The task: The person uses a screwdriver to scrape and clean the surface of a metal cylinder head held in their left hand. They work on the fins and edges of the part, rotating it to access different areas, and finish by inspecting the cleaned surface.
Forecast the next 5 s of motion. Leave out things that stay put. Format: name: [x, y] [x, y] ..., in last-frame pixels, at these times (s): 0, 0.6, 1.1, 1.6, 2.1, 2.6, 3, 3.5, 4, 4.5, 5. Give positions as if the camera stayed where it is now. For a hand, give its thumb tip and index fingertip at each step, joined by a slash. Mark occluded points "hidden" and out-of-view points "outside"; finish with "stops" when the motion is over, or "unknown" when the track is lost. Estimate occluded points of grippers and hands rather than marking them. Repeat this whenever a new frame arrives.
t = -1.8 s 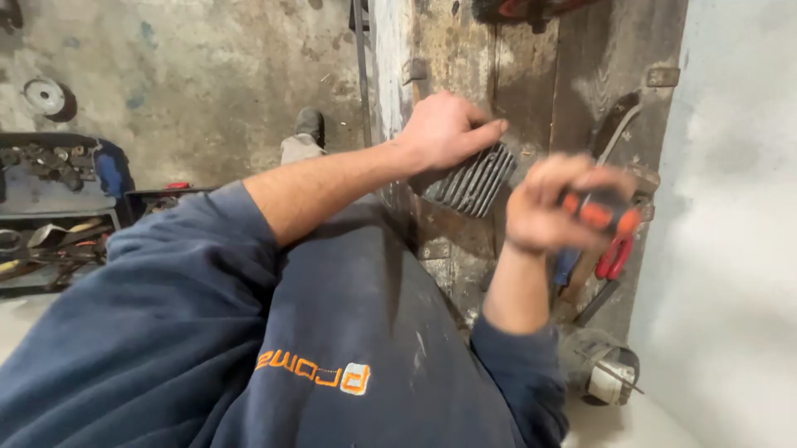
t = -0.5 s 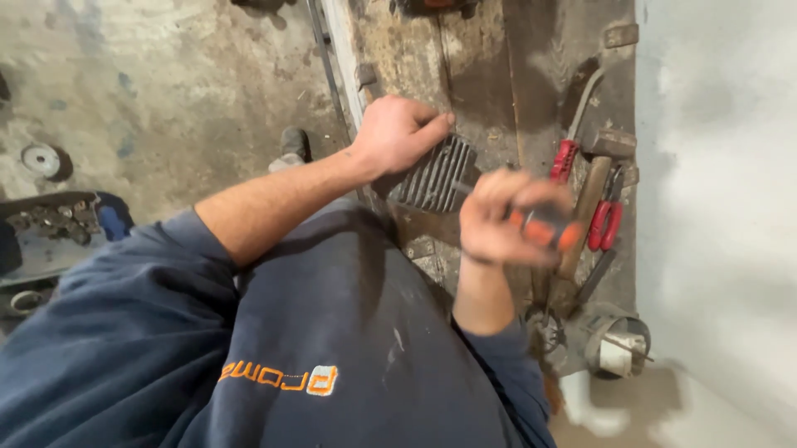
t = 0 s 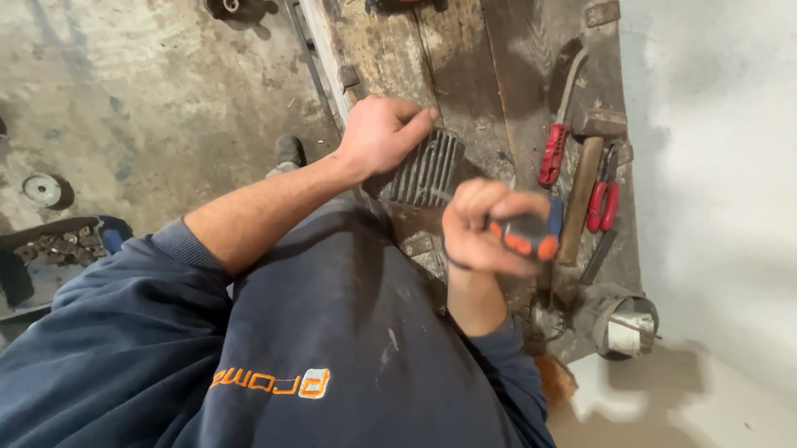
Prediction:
black and orange screwdriver: [506, 230] [500, 235] [494, 205] [487, 190] [487, 176] [505, 172] [518, 161] [509, 154] [495, 165] [520, 167] [509, 213]
right hand: [539, 268]/[506, 205] [555, 267]/[503, 210] [529, 250]/[483, 192] [524, 228]/[489, 169] [534, 188]/[497, 139] [558, 196]/[503, 148] [586, 186]/[517, 144] [552, 190]/[507, 138] [544, 198]/[507, 133] [575, 211]/[526, 150] [572, 240]/[514, 187]

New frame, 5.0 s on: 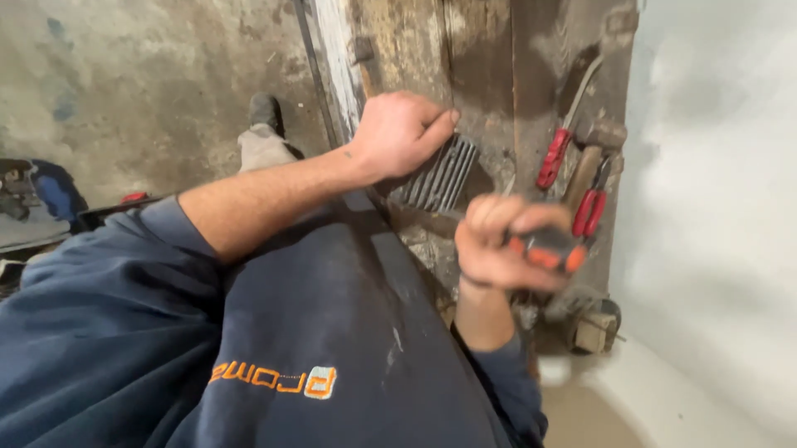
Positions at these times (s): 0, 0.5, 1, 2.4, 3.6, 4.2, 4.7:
black and orange screwdriver: [521, 243] [537, 231] [520, 212] [522, 208] [525, 258] [515, 219] [555, 179]
finned metal cylinder head: [433, 173] [431, 168] [431, 167] [437, 164] [447, 170] [447, 170] [444, 193]
left hand: [453, 116]/[428, 131] [452, 107]/[425, 128] [451, 106]/[427, 126] [461, 106]/[435, 127] [466, 111]/[436, 130] [469, 125]/[456, 132] [455, 160]/[460, 155]
right hand: [578, 278]/[530, 218] [598, 283]/[549, 217] [558, 270]/[534, 190] [565, 263]/[531, 181] [574, 317]/[536, 237] [540, 261]/[529, 192] [603, 237]/[559, 168]

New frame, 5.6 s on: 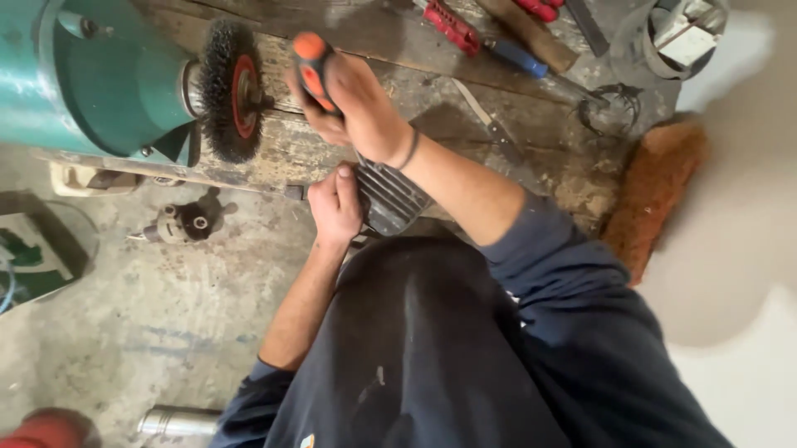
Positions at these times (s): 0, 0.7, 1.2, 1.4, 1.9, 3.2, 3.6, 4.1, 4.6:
black and orange screwdriver: [324, 97] [334, 95] [322, 115] [330, 126] [317, 85] [486, 254] [469, 234] [467, 228] [477, 233]
finned metal cylinder head: [390, 193] [396, 202] [397, 211] [395, 213] [400, 206] [395, 183] [400, 184] [396, 178] [401, 177]
left hand: [345, 165]/[354, 184] [347, 167]/[355, 185] [348, 172]/[355, 183] [348, 170]/[357, 181] [357, 175]/[362, 183] [365, 173]/[373, 159] [378, 177]/[380, 159] [360, 171]/[375, 162] [364, 171]/[373, 165]
right hand: [333, 83]/[298, 98] [332, 94]/[316, 109] [308, 129]/[312, 126] [313, 141]/[311, 118] [294, 99]/[302, 75] [513, 305]/[510, 264] [484, 259]/[482, 234] [491, 255]/[488, 230] [489, 248]/[481, 236]

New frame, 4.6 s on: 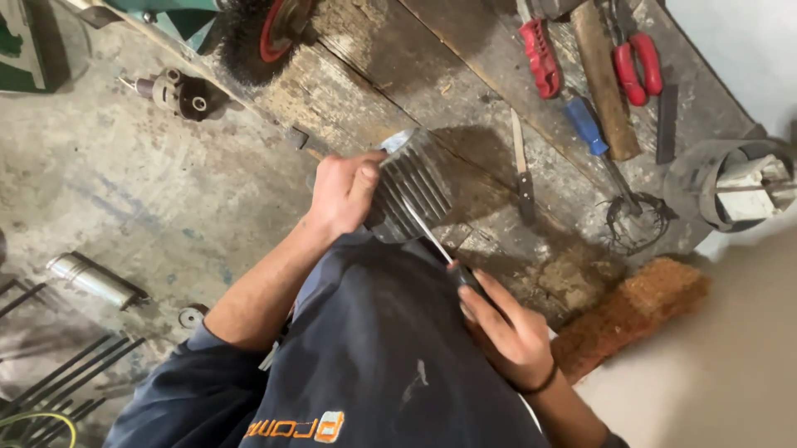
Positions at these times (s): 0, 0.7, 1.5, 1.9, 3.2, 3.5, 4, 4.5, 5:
black and orange screwdriver: [461, 274] [456, 264] [450, 253] [463, 268] [488, 305] [489, 289] [446, 247] [487, 278] [480, 280]
left hand: [376, 165]/[386, 158] [377, 166]/[388, 156] [372, 163]/[392, 163] [370, 165]/[393, 165] [335, 154]/[331, 120] [357, 215]/[345, 142] [403, 243]/[372, 141] [403, 231]/[374, 146] [399, 225]/[370, 148]
right hand: [465, 293]/[464, 281] [463, 296]/[470, 278] [460, 291]/[456, 272] [459, 299]/[456, 285] [498, 339]/[493, 319] [503, 323]/[499, 309] [461, 292]/[442, 262] [500, 321]/[485, 297] [492, 315]/[483, 300]

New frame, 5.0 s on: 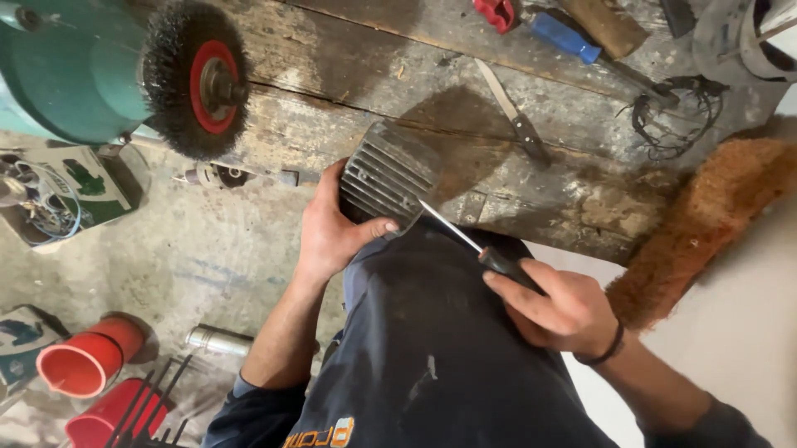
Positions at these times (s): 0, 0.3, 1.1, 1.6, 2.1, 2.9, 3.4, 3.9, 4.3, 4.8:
black and orange screwdriver: [489, 258] [496, 251] [451, 221] [426, 193] [473, 220] [474, 270] [443, 244] [477, 271] [460, 260] [427, 235]
left hand: [398, 225]/[350, 160] [399, 227]/[353, 159] [391, 223]/[345, 157] [393, 228]/[350, 161] [389, 224]/[350, 166] [393, 232]/[361, 160] [391, 236]/[363, 164] stops
right hand: [513, 289]/[495, 278] [521, 289]/[498, 274] [474, 265]/[445, 243] [456, 240]/[427, 219] [503, 263]/[473, 241] [500, 298]/[464, 275] [485, 282]/[442, 253] [501, 300]/[467, 270] [487, 304]/[450, 274] [458, 280]/[422, 250]

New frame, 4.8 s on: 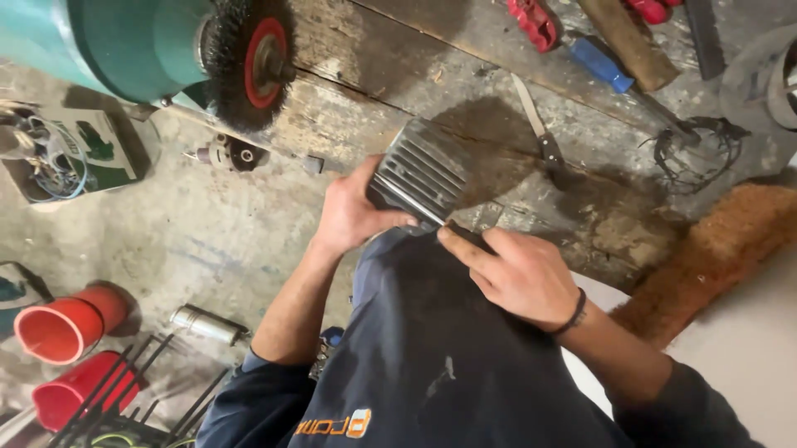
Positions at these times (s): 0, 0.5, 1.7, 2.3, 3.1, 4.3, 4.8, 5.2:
black and orange screwdriver: [452, 228] [486, 249] [505, 272] [512, 264] [500, 248] [472, 242] [468, 237] [467, 235]
left hand: [414, 226]/[391, 158] [403, 215]/[388, 168] [403, 228]/[378, 148] [422, 238]/[394, 145] [420, 236]/[401, 156] [414, 234]/[405, 184] [409, 237]/[405, 187] [406, 231]/[402, 181]
right hand: [479, 275]/[446, 241] [502, 285]/[474, 256] [520, 301]/[499, 278] [534, 299]/[506, 263] [524, 278]/[495, 245] [495, 280]/[468, 247] [488, 270]/[465, 240] [486, 270]/[464, 239]

